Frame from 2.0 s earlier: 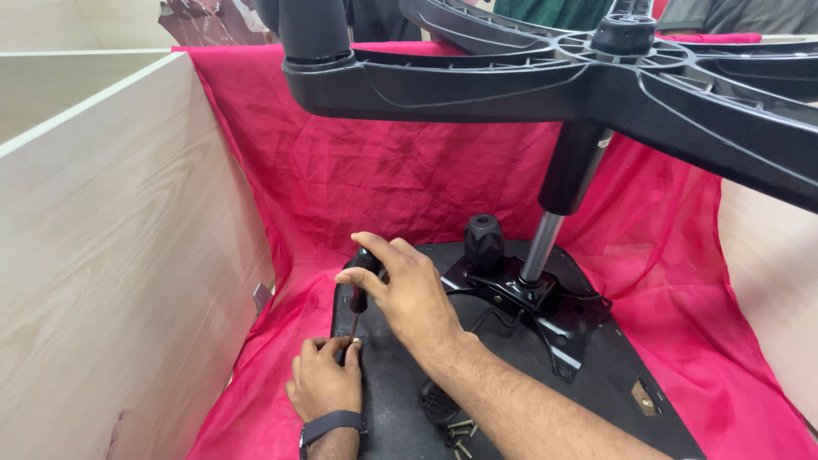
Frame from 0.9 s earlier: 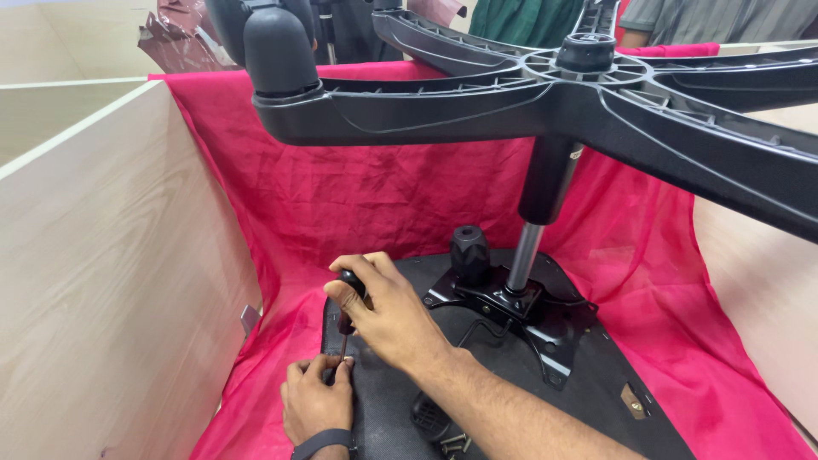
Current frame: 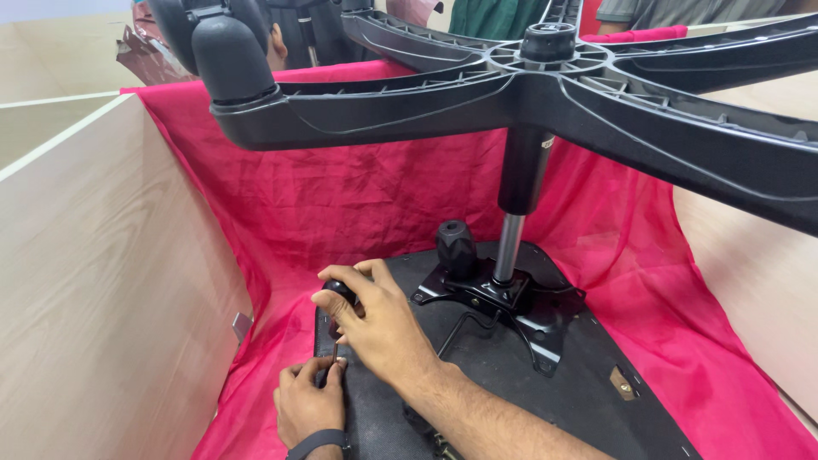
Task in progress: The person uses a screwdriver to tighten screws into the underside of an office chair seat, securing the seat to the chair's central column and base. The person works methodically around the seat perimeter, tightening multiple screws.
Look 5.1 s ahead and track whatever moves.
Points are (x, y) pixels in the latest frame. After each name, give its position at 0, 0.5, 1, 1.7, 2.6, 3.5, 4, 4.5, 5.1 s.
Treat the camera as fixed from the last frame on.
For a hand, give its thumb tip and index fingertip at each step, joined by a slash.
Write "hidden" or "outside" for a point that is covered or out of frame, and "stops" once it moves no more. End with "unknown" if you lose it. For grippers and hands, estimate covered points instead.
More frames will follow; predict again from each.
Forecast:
black-handled screwdriver: (336, 321) (343, 320) (354, 325) (324, 325) (330, 325) (331, 322) (332, 329) (331, 333) (336, 326)
right hand: (329, 292)/(323, 274) (336, 294)/(330, 276) (356, 298)/(345, 275) (319, 302)/(308, 279) (323, 297)/(319, 274) (331, 295)/(330, 258) (337, 302)/(335, 268) (334, 303)/(330, 277) (344, 297)/(336, 259)

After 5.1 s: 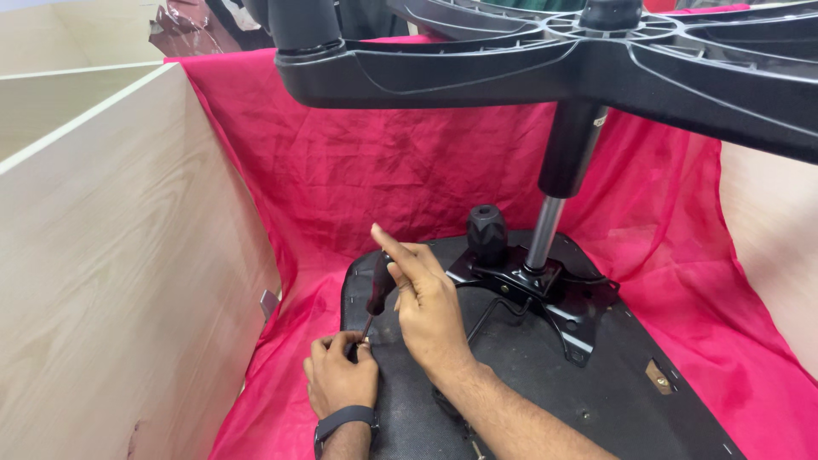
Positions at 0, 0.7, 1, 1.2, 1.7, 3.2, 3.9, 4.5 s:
right hand: (387, 267)/(380, 230) (364, 268)/(363, 243) (370, 266)/(368, 241) (379, 271)/(373, 234) (388, 267)/(379, 231) (375, 265)/(378, 241) (371, 268)/(381, 240) (374, 258)/(370, 227)

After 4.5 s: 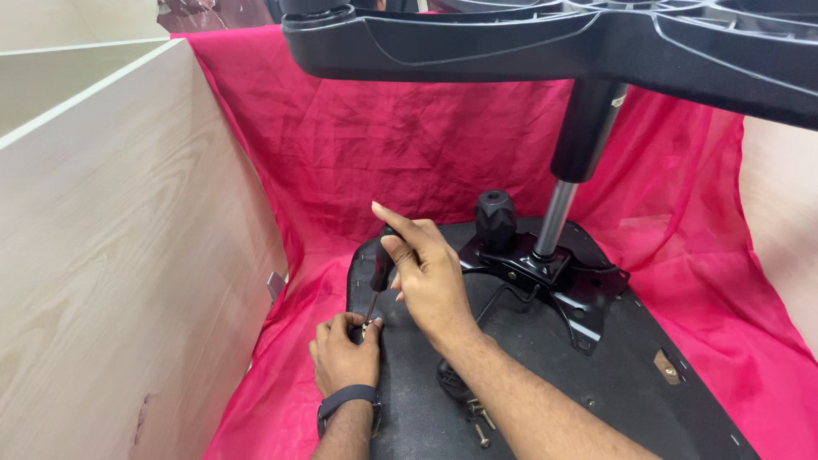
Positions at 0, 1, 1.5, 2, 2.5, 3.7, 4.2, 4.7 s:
right hand: (380, 240)/(375, 209) (387, 244)/(376, 224) (374, 246)/(372, 223) (371, 251)/(365, 227) (374, 244)/(371, 221) (391, 241)/(378, 214) (389, 241)/(377, 217) (394, 239)/(384, 211)

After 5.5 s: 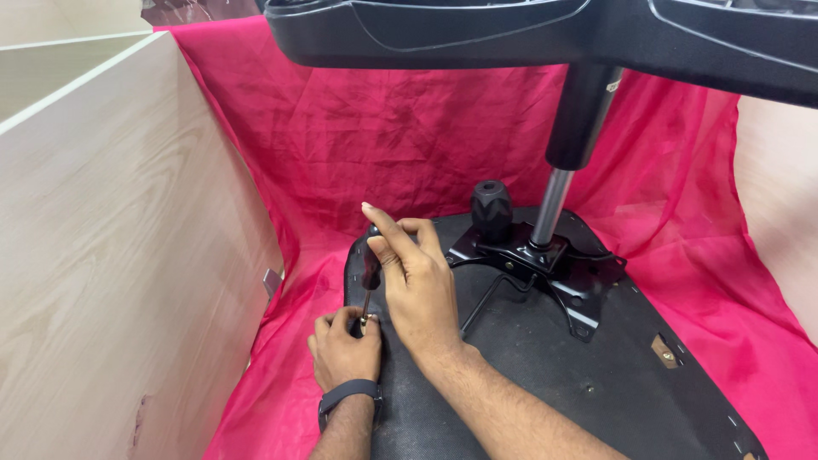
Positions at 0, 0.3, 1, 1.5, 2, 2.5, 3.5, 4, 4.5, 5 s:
right hand: (370, 244)/(364, 212) (365, 248)/(359, 219) (366, 240)/(354, 212) (365, 236)/(351, 212) (369, 235)/(381, 215) (354, 258)/(362, 227) (365, 243)/(365, 220) (374, 241)/(370, 220) (355, 250)/(367, 222) (357, 254)/(360, 227)

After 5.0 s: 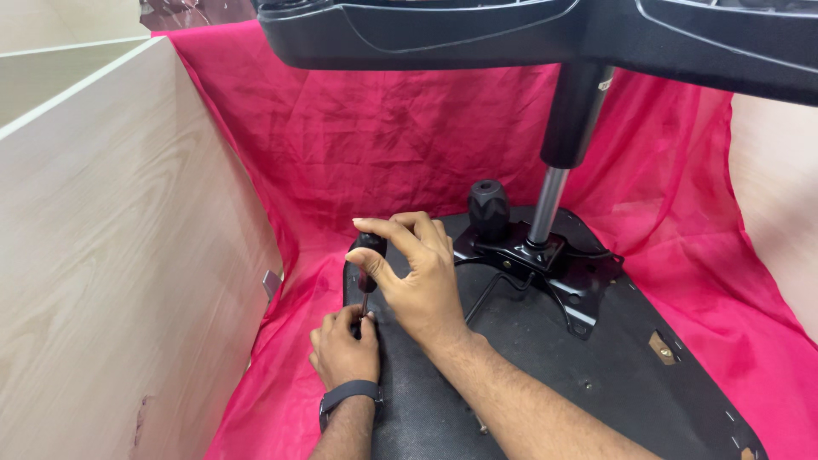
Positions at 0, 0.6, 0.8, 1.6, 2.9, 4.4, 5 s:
black-handled screwdriver: (367, 277) (374, 273) (377, 272) (379, 270) (375, 270) (403, 264) (503, 265)
right hand: (357, 253)/(360, 226) (370, 245)/(379, 215) (389, 235)/(377, 217) (375, 243)/(378, 216) (381, 242)/(373, 204) (420, 228)/(431, 213) (513, 292)/(528, 285)

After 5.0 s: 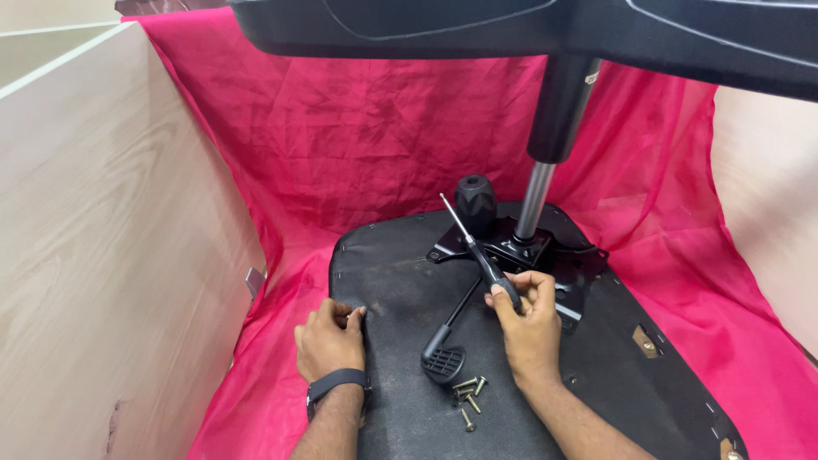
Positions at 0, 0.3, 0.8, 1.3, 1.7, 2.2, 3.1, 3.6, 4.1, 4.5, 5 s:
black-handled screwdriver: (486, 262) (488, 258) (489, 257) (491, 258) (491, 260) (496, 256) (493, 264) (498, 264) (494, 267) (504, 272) (437, 289)
metal screw: (349, 317) (348, 317) (344, 321) hidden hidden hidden hidden (488, 405) stops
black chair base with column and tilt mechanism: (562, 111) (562, 111) (562, 111) (562, 111) (562, 111) (562, 111) (562, 111) (562, 108) (569, 112) (590, 107) (573, 111)
left hand: (362, 310)/(348, 317) (357, 314)/(342, 306) (362, 314)/(346, 319) (401, 309)/(386, 310) (463, 332)/(448, 328) (522, 380)/(506, 369) (511, 387)/(492, 363) (451, 344)/(444, 318) (459, 326)/(447, 304) (437, 328)/(432, 286) (404, 357)/(406, 338)
right hand: (496, 288)/(511, 281) (495, 287)/(503, 263) (494, 288)/(505, 267) (493, 289)/(507, 265) (494, 289)/(508, 266) (499, 283)/(513, 261) (497, 292)/(513, 269) (499, 288)/(519, 270) (497, 287)/(515, 273) (502, 286)/(528, 276) (452, 262)/(467, 240)

